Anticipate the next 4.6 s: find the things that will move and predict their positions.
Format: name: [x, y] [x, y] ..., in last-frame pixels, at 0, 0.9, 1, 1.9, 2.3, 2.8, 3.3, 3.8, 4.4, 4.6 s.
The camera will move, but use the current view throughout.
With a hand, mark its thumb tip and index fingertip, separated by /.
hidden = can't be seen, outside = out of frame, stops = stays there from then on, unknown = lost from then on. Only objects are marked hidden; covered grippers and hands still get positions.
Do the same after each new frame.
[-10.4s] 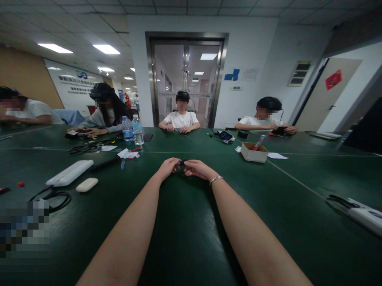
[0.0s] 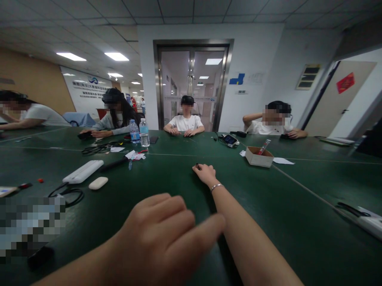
left hand: [187, 241]/[210, 220] [190, 167]/[191, 167] [189, 168]/[190, 167] [187, 166]/[188, 167] [188, 166]/[189, 168] [187, 166]/[189, 169] [188, 165]/[188, 169] [187, 165]/[188, 170] [187, 165]/[187, 170] [188, 166]/[188, 167]

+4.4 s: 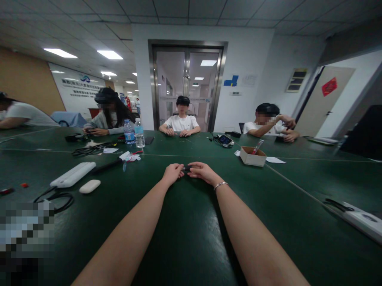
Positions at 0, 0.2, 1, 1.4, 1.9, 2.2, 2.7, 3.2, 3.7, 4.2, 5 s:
left hand: [183, 165]/[184, 170] [184, 166]/[185, 167] [182, 167]/[185, 165] [183, 166]/[184, 163] [183, 166]/[186, 164] [183, 166]/[186, 165] [183, 165]/[186, 166] [184, 166]/[186, 166] [184, 168]/[186, 166] [184, 168]/[183, 162] [183, 167]/[183, 161]

